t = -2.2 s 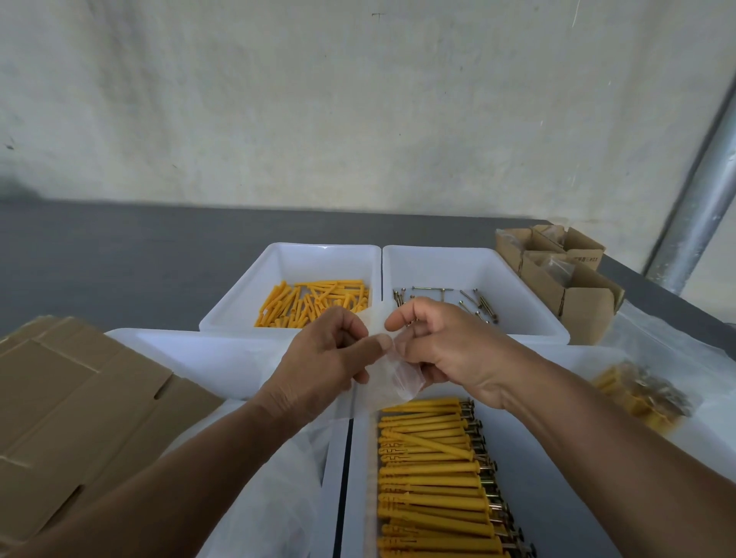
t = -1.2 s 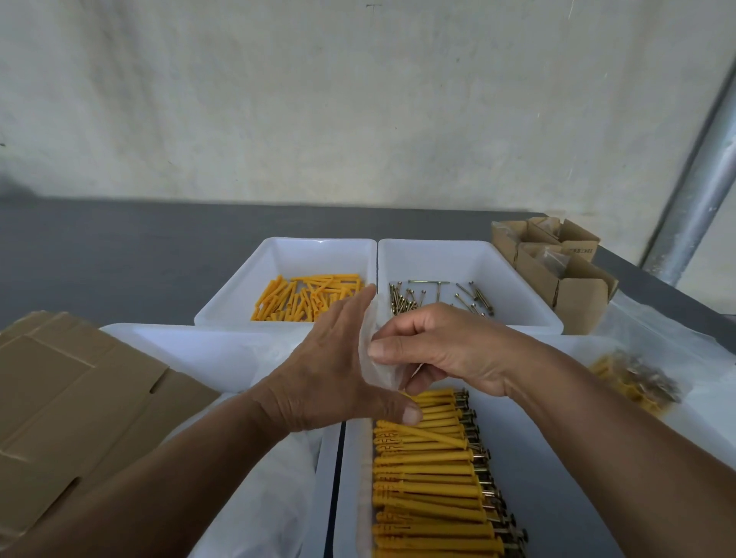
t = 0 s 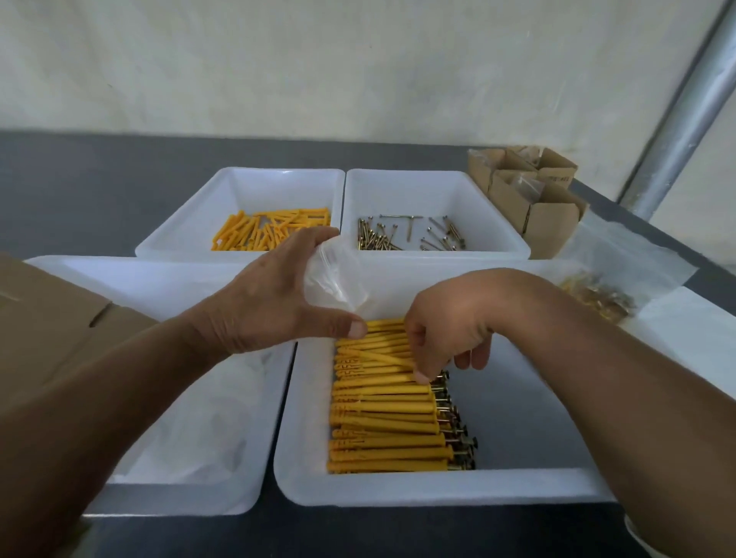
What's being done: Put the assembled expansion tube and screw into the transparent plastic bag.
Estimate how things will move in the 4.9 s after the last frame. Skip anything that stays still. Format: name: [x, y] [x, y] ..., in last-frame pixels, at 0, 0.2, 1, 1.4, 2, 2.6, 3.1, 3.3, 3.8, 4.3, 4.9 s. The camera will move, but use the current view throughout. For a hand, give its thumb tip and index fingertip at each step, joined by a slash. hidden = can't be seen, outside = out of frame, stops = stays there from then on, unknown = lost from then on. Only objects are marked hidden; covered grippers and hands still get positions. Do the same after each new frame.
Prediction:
small transparent plastic bag: [333, 282] [336, 282] [333, 280] [330, 273] [328, 266] [331, 269] stops
yellow expansion tube with screw: [385, 359] [385, 361] [366, 346] [405, 223] [330, 267] hidden hidden hidden hidden hidden hidden
left hand: [366, 333]/[346, 233] [366, 333]/[346, 231] [366, 333]/[346, 227] [361, 320]/[342, 224] [366, 313]/[348, 219] stops
right hand: [415, 383]/[427, 362] [418, 391]/[423, 366] [374, 317]/[377, 314] [433, 181]/[431, 196] [336, 243]/[335, 247] [380, 232]/[376, 250] [409, 312]/[398, 311] [415, 320]/[419, 328] [415, 325]/[413, 332] [416, 328]/[418, 335] [419, 336]/[424, 344]

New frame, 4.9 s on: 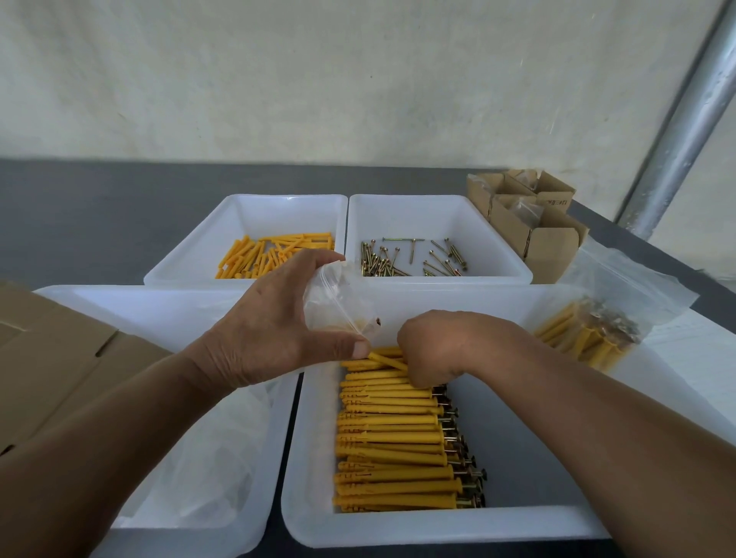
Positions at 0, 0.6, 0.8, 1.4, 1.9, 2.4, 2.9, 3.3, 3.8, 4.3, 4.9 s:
pair of yellow expansion tubes with screws: [393, 361] [396, 353] [393, 343] [398, 265] [342, 299] hidden hidden hidden hidden hidden hidden
pair of yellow expansion tubes with screws: hidden hidden hidden hidden hidden [391, 350] [391, 350] [385, 361] [383, 361] [384, 363] [407, 269]
right hand: [424, 362]/[430, 370] [427, 359]/[418, 358] [419, 336]/[401, 334] [424, 223]/[420, 238] [334, 295]/[327, 290] [386, 264]/[362, 276] [428, 344]/[413, 344] [429, 353]/[429, 361] [418, 357]/[417, 362] [409, 356]/[398, 351] [425, 234]/[421, 247]

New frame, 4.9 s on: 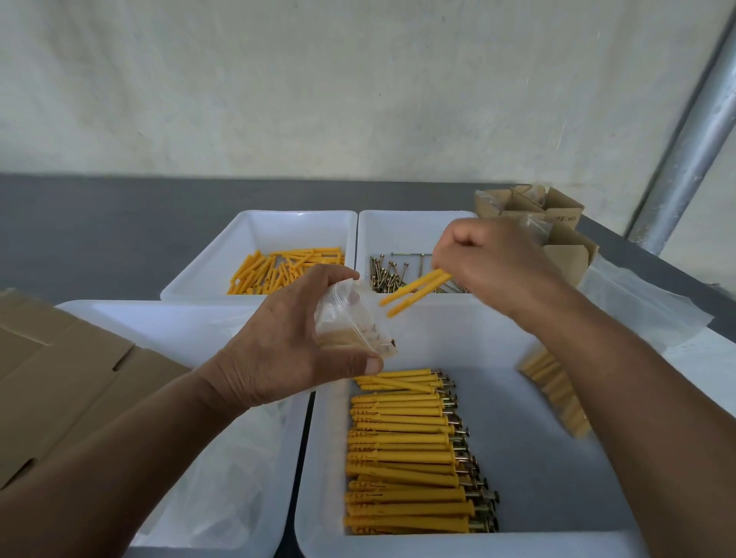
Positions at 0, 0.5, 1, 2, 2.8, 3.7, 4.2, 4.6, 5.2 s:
small transparent plastic bag: [348, 322] [348, 321] [337, 317] [336, 323] [343, 332] [345, 338] stops
pair of yellow expansion tubes with screws: [419, 289] [371, 310] hidden hidden hidden hidden hidden hidden hidden
pair of yellow expansion tubes with screws: hidden hidden hidden hidden hidden [399, 382] [395, 384] [396, 391] [396, 402]
left hand: [385, 362]/[363, 274] [385, 365]/[365, 274] [383, 360]/[365, 275] [370, 331]/[355, 282] [374, 305]/[381, 278] [329, 295]/[351, 302] stops
right hand: [435, 253]/[431, 266] [377, 297]/[371, 297] [359, 323]/[345, 317] [353, 320]/[343, 312] [354, 341]/[350, 333] [394, 327]/[375, 316] [426, 404]/[430, 386] [425, 407]/[427, 387] [421, 405]/[429, 393]

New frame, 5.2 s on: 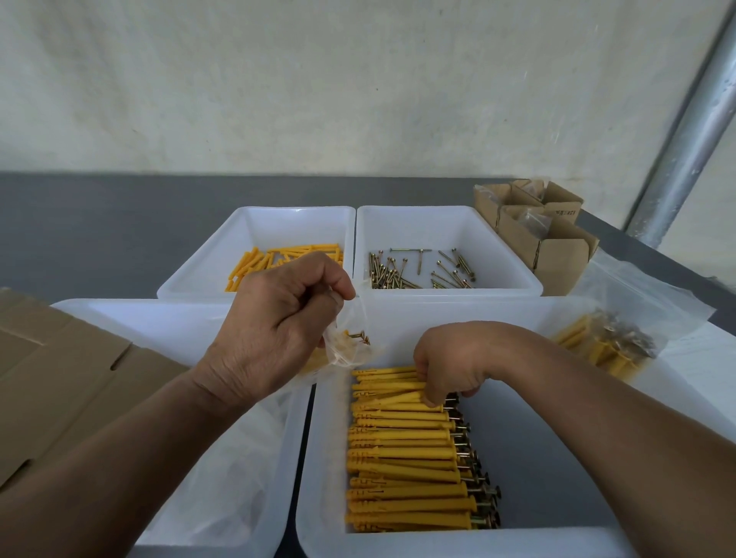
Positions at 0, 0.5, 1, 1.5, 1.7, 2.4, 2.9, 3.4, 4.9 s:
pair of yellow expansion tubes with screws: [397, 398] [387, 353] [386, 284] [342, 315] hidden hidden hidden hidden hidden
pair of yellow expansion tubes with screws: hidden hidden hidden hidden hidden [399, 390] [399, 390] [397, 390] [412, 287]
right hand: [421, 401]/[430, 389] [400, 320]/[395, 326] [420, 250]/[405, 259] [327, 319]/[326, 310] [332, 329]/[328, 301] [423, 342]/[412, 350] [444, 368]/[434, 371] [438, 378]/[442, 377] [435, 240]/[436, 253]

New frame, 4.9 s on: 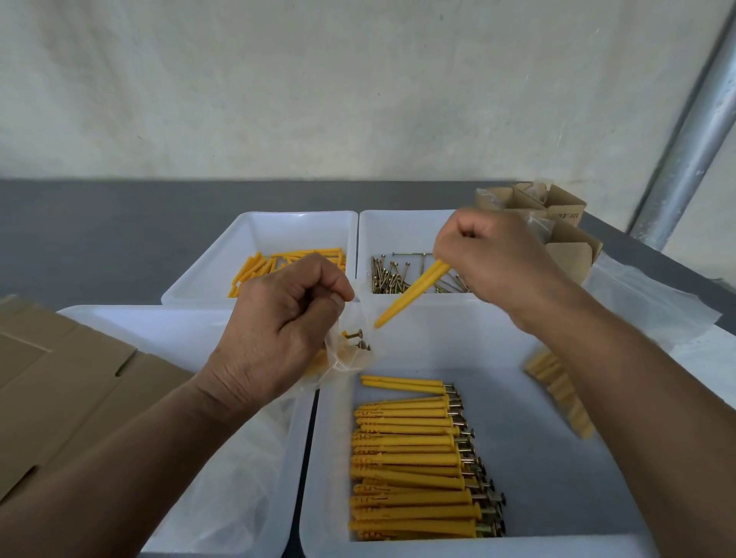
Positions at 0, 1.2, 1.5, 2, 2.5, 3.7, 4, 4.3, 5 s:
pair of yellow expansion tubes with screws: [406, 384] [406, 384] [406, 384] [406, 384] [401, 383] [402, 317] [416, 271] [406, 275] [396, 285]
left hand: [329, 295]/[352, 300] [326, 287]/[348, 291] [326, 290]/[348, 293] [327, 290]/[349, 294] [327, 290]/[350, 296] [326, 291]/[348, 295] [326, 290]/[346, 294] [325, 285]/[346, 293] [319, 286]/[339, 290]
right hand: [437, 245]/[438, 258] [400, 280]/[374, 291] [435, 350]/[426, 355] [450, 367]/[448, 373] [445, 366]/[445, 372] [413, 285]/[416, 296] [450, 240]/[452, 253] [439, 252]/[453, 257] [428, 281]/[424, 279]

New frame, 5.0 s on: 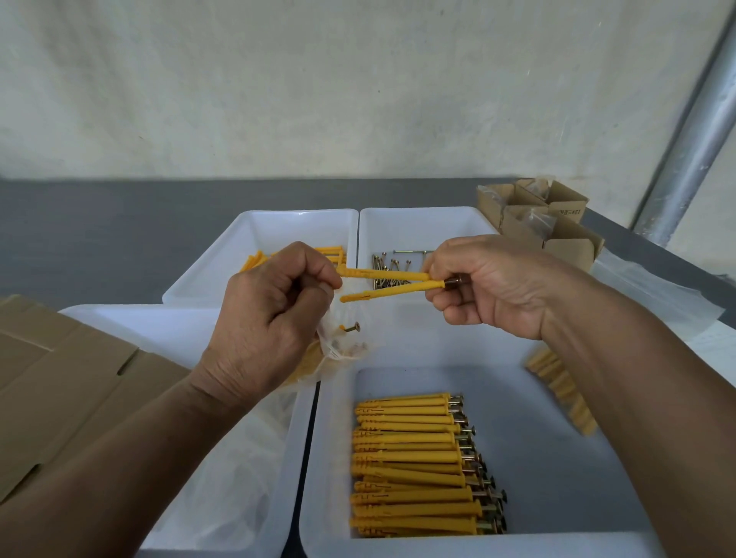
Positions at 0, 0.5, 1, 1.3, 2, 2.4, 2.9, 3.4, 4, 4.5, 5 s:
pair of yellow expansion tubes with screws: [394, 283] [366, 302] hidden hidden hidden hidden hidden hidden hidden hidden hidden
pair of yellow expansion tubes with screws: [405, 399] [405, 399] [405, 399] [405, 399] [405, 399] [401, 401] [397, 393] [385, 365] [392, 276] [362, 296] hidden
right hand: [428, 279]/[424, 276] [390, 289]/[384, 283] [328, 313]/[337, 304] [357, 280]/[343, 292] [433, 402]/[437, 388] [431, 403]/[438, 392] [435, 392]/[433, 385] [400, 320]/[396, 331] [430, 236]/[412, 246] [381, 263]/[369, 271] [331, 308]/[324, 296]

